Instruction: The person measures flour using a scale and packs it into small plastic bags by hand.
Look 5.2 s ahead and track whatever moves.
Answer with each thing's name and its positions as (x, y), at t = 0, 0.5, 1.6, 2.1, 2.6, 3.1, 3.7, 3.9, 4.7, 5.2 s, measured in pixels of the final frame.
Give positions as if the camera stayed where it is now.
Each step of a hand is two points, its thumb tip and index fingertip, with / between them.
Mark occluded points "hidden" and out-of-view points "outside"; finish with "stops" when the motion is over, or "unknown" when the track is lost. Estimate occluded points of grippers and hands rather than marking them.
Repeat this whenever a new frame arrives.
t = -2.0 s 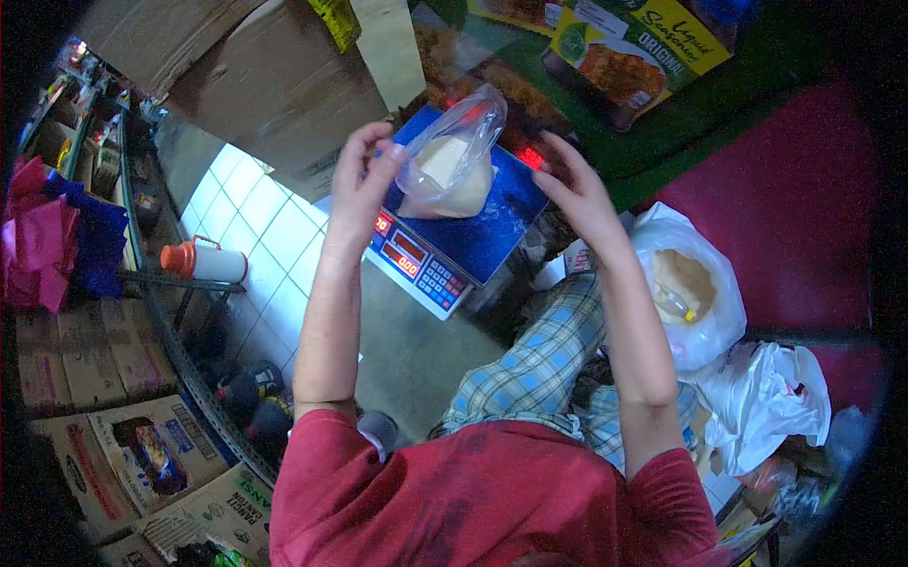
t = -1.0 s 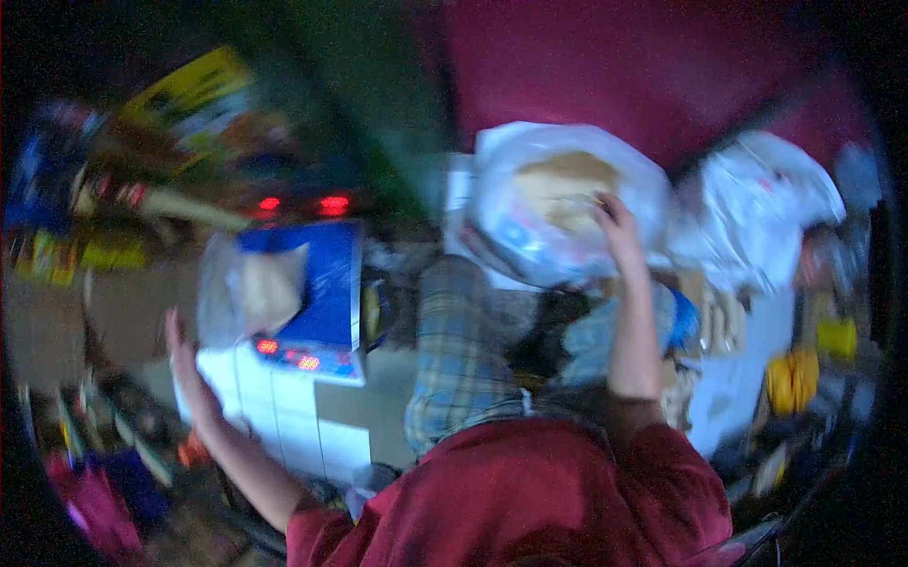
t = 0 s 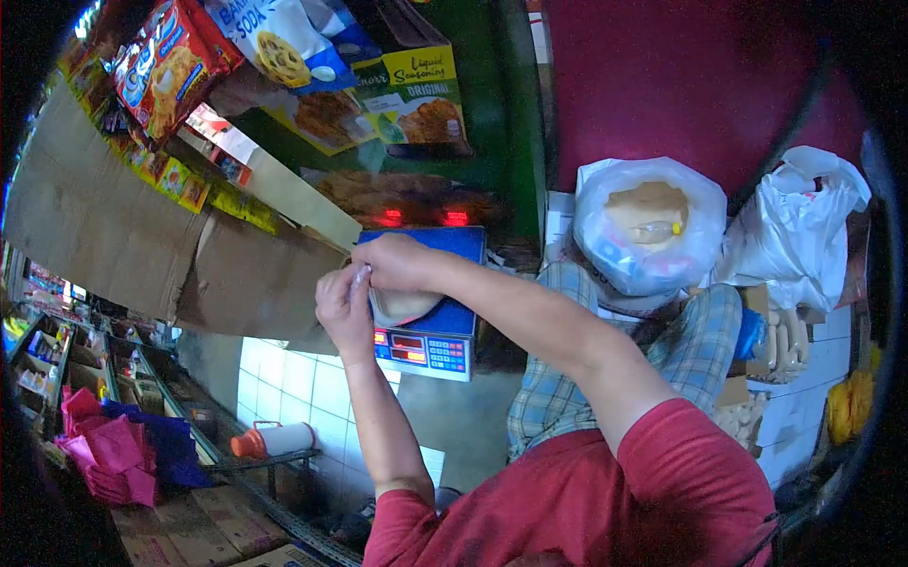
small clear plastic bag of flour: (403, 299) (572, 329) (587, 325) (573, 326) (615, 311) (590, 326) (604, 324) (575, 334) (575, 330) (578, 342)
left hand: (365, 277)/(358, 267) (582, 347)/(568, 293) (623, 332)/(613, 306) (592, 351)/(573, 294) (619, 337)/(605, 288) (613, 348)/(589, 287) (601, 332)/(597, 306) (580, 292)/(579, 282) (591, 299)/(591, 289) (602, 323)/(593, 286)
right hand: (366, 278)/(365, 268) (554, 312)/(555, 294) (601, 328)/(600, 296) (588, 312)/(587, 302) (548, 318)/(559, 303) (518, 424)/(515, 409) (502, 411)/(498, 394) (554, 275)/(555, 262) (605, 298)/(596, 275) (576, 314)/(570, 301)

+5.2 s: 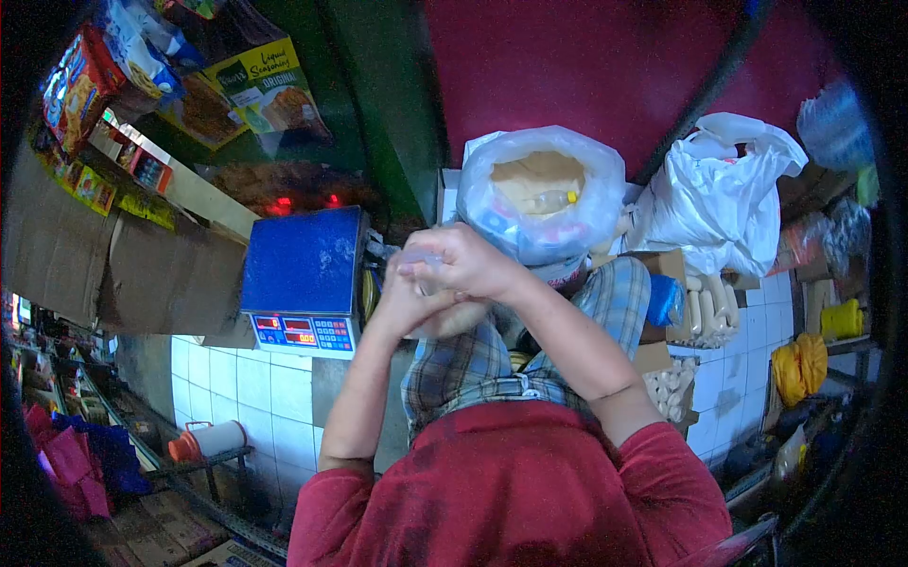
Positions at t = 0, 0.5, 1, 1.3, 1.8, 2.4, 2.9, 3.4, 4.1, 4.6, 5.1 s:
small clear plastic bag of flour: (448, 312) (467, 284) (461, 270) (464, 268) (449, 253) (447, 268) (452, 273) (453, 280) (459, 266) (459, 269) (452, 273)
left hand: (457, 290)/(446, 253) (455, 302)/(446, 262) (463, 240)/(465, 226) (466, 254)/(468, 233) (416, 225)/(430, 222) (430, 235)/(435, 233) (434, 242)/(438, 236) (447, 261)/(447, 246) (443, 250)/(445, 236) (447, 239)/(453, 232) (451, 253)/(449, 241)
right hand: (406, 278)/(404, 266) (376, 366)/(376, 353) (453, 177)/(454, 182) (478, 183)/(479, 186) (510, 163)/(497, 164) (456, 234)/(451, 225) (440, 228)/(438, 202) (422, 234)/(419, 226) (467, 205)/(462, 210) (469, 234)/(454, 228) (461, 243)/(474, 248)

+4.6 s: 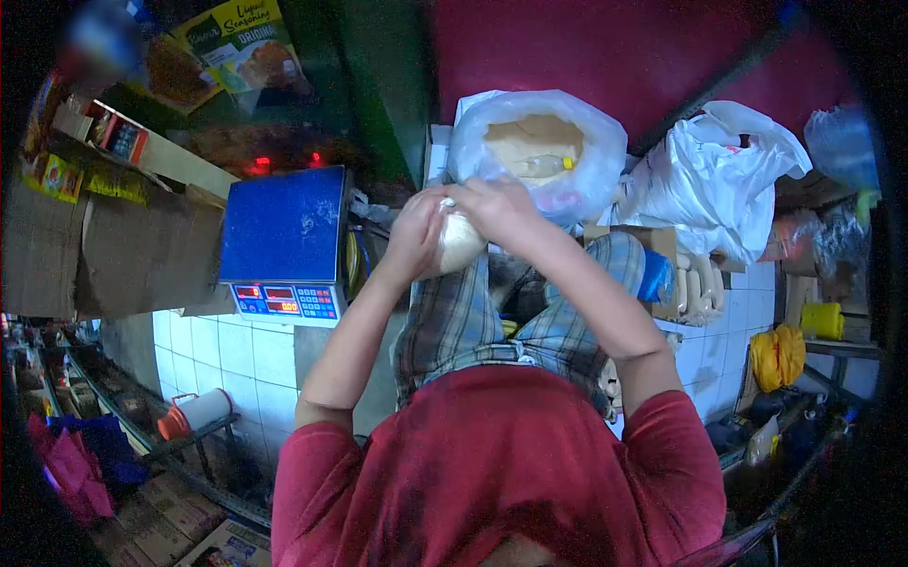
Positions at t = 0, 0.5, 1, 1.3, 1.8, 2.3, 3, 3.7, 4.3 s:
small clear plastic bag of flour: (454, 241) (448, 246) (444, 242) (448, 238) (464, 226) (449, 230) (448, 229) (446, 212) (449, 216)
left hand: (442, 209)/(449, 201) (448, 225)/(445, 211) (443, 227)/(439, 224) (443, 223)/(438, 215) (434, 228)/(432, 223) (473, 252)/(471, 244) (436, 213)/(435, 205) (433, 208)/(438, 197) (433, 208)/(436, 206)
right hand: (467, 205)/(451, 197) (459, 215)/(471, 219) (483, 224)/(479, 245) (468, 264)/(464, 277) (379, 255)/(364, 241) (428, 220)/(435, 209) (455, 201)/(457, 192) (447, 212)/(449, 201) (451, 210)/(456, 204)

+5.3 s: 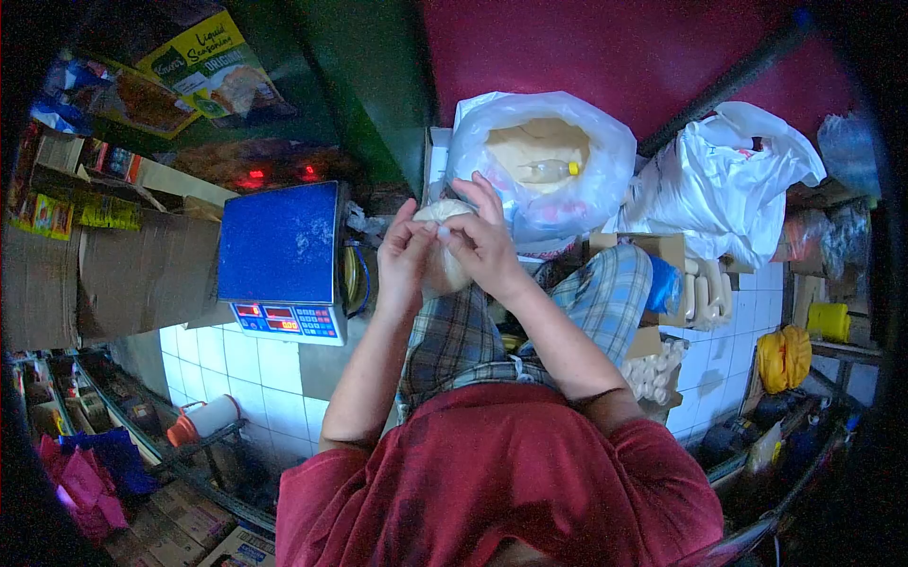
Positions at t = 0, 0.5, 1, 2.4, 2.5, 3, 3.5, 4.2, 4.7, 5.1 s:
small clear plastic bag of flour: (444, 244) (455, 252) (442, 259) (618, 177) (616, 178) (625, 184) stops
large open plastic-lined flour sack: (541, 163) (541, 163) (541, 163) (541, 163) (541, 163) (541, 163) (536, 144) (547, 136) (545, 134) (548, 144)
left hand: (428, 227)/(434, 228) (455, 240)/(452, 226) (412, 220)/(433, 212) (539, 178)/(539, 185) (544, 180)/(542, 187) (538, 147)/(529, 122) (472, 106)/(475, 111) (483, 119)/(478, 124) (468, 107)/(475, 113) (473, 130)/(482, 136)
right hand: (445, 237)/(449, 227) (457, 221)/(457, 207) (480, 232)/(473, 226) (640, 174)/(639, 179) (638, 174)/(637, 180) (638, 173)/(647, 171) (616, 149)/(614, 149) (588, 149)/(586, 149) (599, 159)/(598, 155) (600, 176)/(597, 173)

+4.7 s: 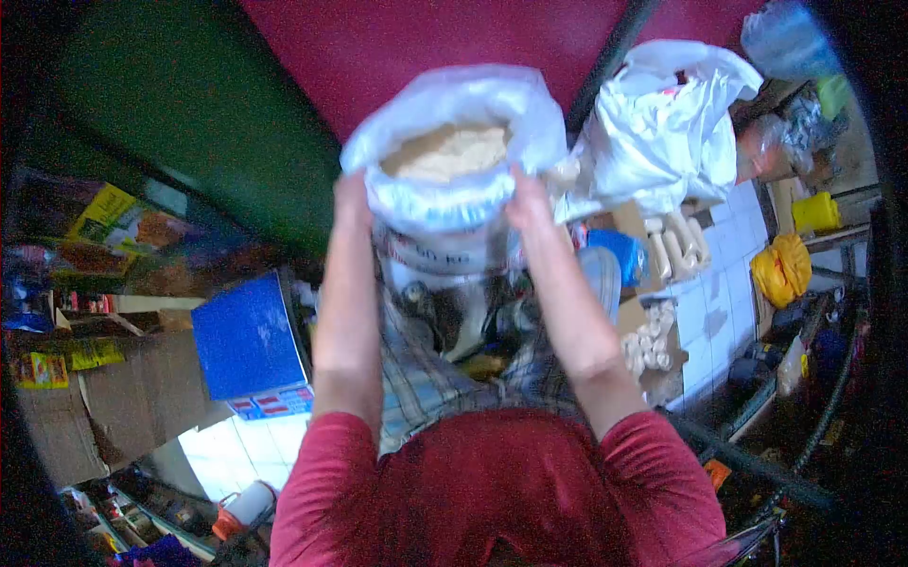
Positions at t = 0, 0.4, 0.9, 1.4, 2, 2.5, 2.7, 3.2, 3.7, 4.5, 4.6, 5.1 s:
large open plastic-lined flour sack: (453, 156) (461, 164) (460, 184) (456, 164) (460, 177) (464, 202) (456, 220) (457, 191) (458, 175) (466, 186) (466, 184) (459, 187)
left hand: (365, 161)/(376, 163) (380, 180)/(393, 181) (401, 190)/(396, 200) (425, 163)/(421, 139) (418, 164)/(395, 131) (431, 181)/(418, 177) (413, 200)/(407, 198) (390, 146)/(383, 128) (422, 176)/(403, 136) (407, 173)/(398, 172) (399, 170)/(393, 174) (437, 176)/(436, 153)
right hand: (511, 163)/(511, 158) (517, 181)/(515, 176) (493, 232)/(490, 232) (495, 144)/(520, 104) (493, 127)/(490, 122) (494, 151)/(495, 143) (490, 176)/(490, 166) (490, 156)/(489, 157) (471, 121)/(475, 86) (441, 167)/(446, 135) (448, 216)/(446, 182) (502, 215)/(534, 188)

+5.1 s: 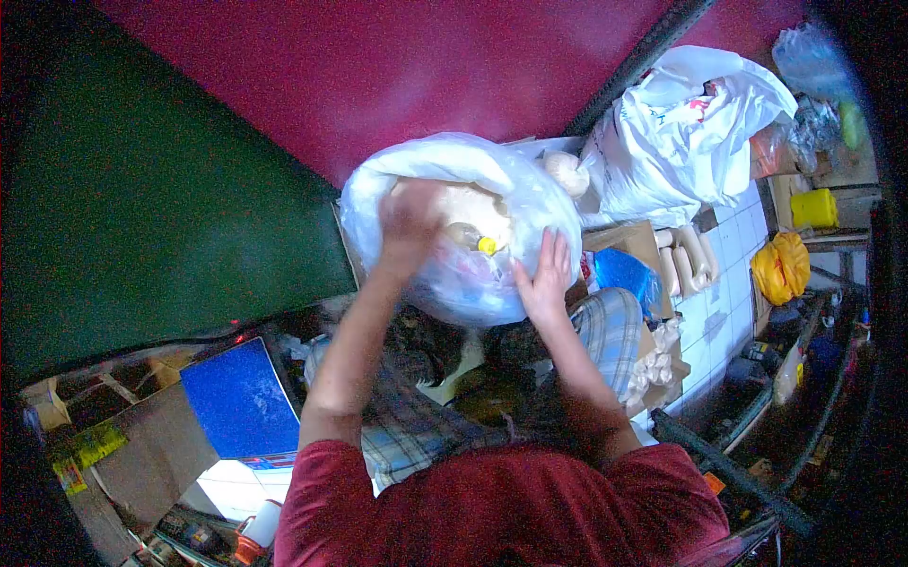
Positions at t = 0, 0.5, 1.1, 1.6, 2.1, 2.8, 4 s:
left hand: (435, 216)/(433, 188) (408, 274)/(390, 274) (436, 274)/(388, 281) (405, 255)/(401, 259) (351, 238)/(360, 222) (360, 232)/(383, 229) (501, 305)/(492, 272)
right hand: (513, 263)/(551, 230) (566, 191)/(554, 186) (519, 254)/(516, 250) (526, 264)/(508, 253) (513, 262)/(488, 256) (439, 155)/(438, 143) (648, 308)/(643, 302)

